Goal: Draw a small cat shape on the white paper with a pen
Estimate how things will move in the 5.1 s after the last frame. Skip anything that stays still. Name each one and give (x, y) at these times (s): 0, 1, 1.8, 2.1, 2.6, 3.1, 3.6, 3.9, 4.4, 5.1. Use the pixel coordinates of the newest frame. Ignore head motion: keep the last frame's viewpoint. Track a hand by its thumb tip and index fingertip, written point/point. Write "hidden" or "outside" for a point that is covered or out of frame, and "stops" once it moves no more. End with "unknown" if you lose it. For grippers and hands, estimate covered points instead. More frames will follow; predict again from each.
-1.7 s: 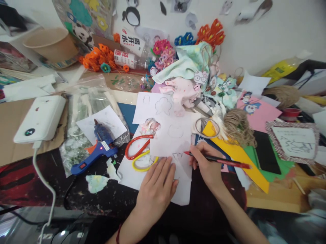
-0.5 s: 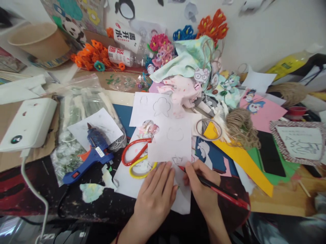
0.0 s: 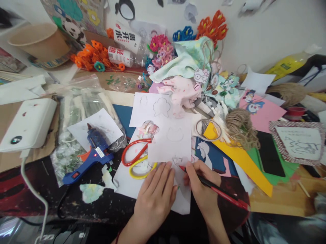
red and black pen: (214, 188) (214, 188) (214, 188) (214, 188) (215, 187) (214, 188) (215, 187) (215, 187) (215, 185) (204, 226)
left hand: (173, 183)/(175, 170) (173, 184)/(175, 170) (173, 184)/(175, 170) (173, 184)/(175, 170) (173, 184)/(175, 170) (173, 184)/(175, 170) (173, 183)/(175, 170) (173, 184)/(175, 170) (173, 184)/(175, 170) (188, 228)/(187, 224)
right hand: (187, 163)/(188, 179) (187, 163)/(188, 178) (187, 163)/(189, 178) (188, 164)/(189, 179) (187, 163)/(189, 178) (187, 163)/(189, 178) (189, 162)/(190, 177) (190, 161)/(190, 176) (190, 160)/(190, 175) (201, 192)/(200, 189)

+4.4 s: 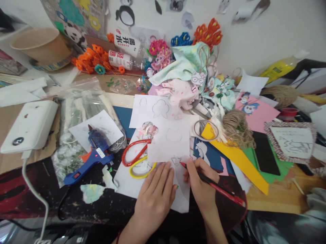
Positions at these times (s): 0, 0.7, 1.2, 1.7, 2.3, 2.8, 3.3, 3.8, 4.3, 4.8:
red and black pen: (212, 184) (203, 222) (165, 201) (181, 205) (178, 201) (177, 201) (169, 203) (172, 203) stops
left hand: (172, 183)/(174, 170) (187, 225)/(186, 221) (179, 193)/(178, 197) (186, 188)/(195, 190) (183, 184)/(190, 182) (181, 182)/(188, 182) (173, 184)/(179, 189) (177, 182)/(182, 186) stops
right hand: (188, 160)/(189, 174) (199, 190)/(198, 187) (182, 174)/(191, 151) (177, 172)/(182, 149) (179, 171)/(182, 148) (180, 171)/(182, 148) (177, 171)/(182, 149) (180, 170)/(182, 149) stops

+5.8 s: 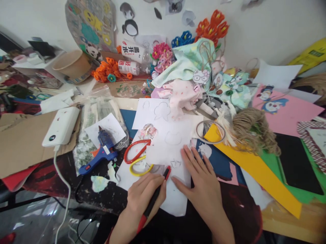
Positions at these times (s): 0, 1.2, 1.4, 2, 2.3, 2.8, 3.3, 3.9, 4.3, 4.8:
red and black pen: (154, 199) (247, 234) (230, 227) (189, 222) (180, 217) (215, 204) (209, 195) stops
left hand: (163, 181)/(167, 184) outside/(186, 204) outside/(188, 221) (187, 228)/(184, 231) (181, 206)/(179, 214) (172, 191)/(178, 188) (170, 188)/(175, 181) stops
right hand: (175, 175)/(181, 150) (212, 191)/(206, 185) (194, 201)/(194, 212) (182, 216)/(181, 224) (193, 206)/(186, 192) (189, 167)/(192, 166) (182, 165)/(186, 184) stops

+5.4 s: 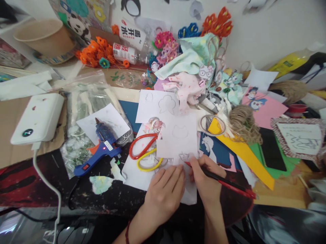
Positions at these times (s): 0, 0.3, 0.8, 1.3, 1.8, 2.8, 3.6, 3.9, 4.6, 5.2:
right hand: (191, 156)/(196, 173) (191, 156)/(195, 172) (191, 156)/(195, 173) (191, 156)/(195, 173) (192, 157)/(196, 173) (192, 156)/(196, 173) (193, 157)/(197, 173) (195, 158)/(199, 158) (193, 162)/(195, 174) (192, 162)/(194, 174)

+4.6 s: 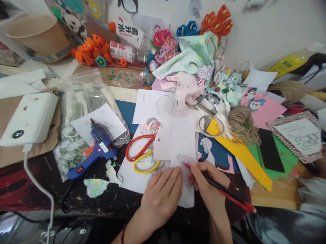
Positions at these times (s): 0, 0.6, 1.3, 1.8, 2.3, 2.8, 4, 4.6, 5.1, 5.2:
red and black pen: (219, 187) (218, 187) (219, 187) (218, 187) (219, 186) (219, 187) (162, 180) (174, 186) (167, 185) (174, 186)
left hand: (180, 184)/(184, 174) (179, 183)/(184, 173) (179, 183)/(184, 173) (179, 183)/(184, 173) (179, 183)/(184, 173) (179, 183)/(183, 173) (173, 174)/(171, 176) (179, 175)/(180, 177) stops
right hand: (191, 164)/(192, 176) (190, 164)/(192, 176) (192, 163)/(193, 175) (191, 163)/(193, 176) (191, 162)/(193, 176) (192, 162)/(194, 175) (185, 171)/(190, 147) (180, 172)/(184, 147) stops

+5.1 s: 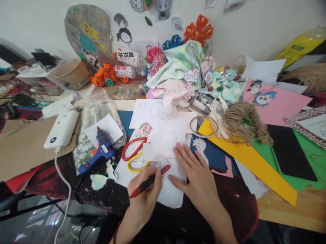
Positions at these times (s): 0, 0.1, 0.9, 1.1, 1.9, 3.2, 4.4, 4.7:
red and black pen: (150, 182) (157, 182) (159, 192) (163, 190) (161, 193) (156, 186) (203, 181) (211, 189)
left hand: (162, 172)/(163, 174) (163, 173)/(164, 175) (168, 179)/(171, 180) (169, 181)/(173, 181) (165, 182)/(169, 182) (163, 180)/(167, 180) (181, 235)/(186, 200) (165, 212)/(174, 197)
right hand: (170, 172)/(173, 148) (169, 172)/(173, 148) (171, 171)/(173, 148) (172, 171)/(173, 148) (172, 171)/(173, 148) (172, 171)/(173, 148) (187, 162)/(184, 158) (190, 168)/(193, 159)

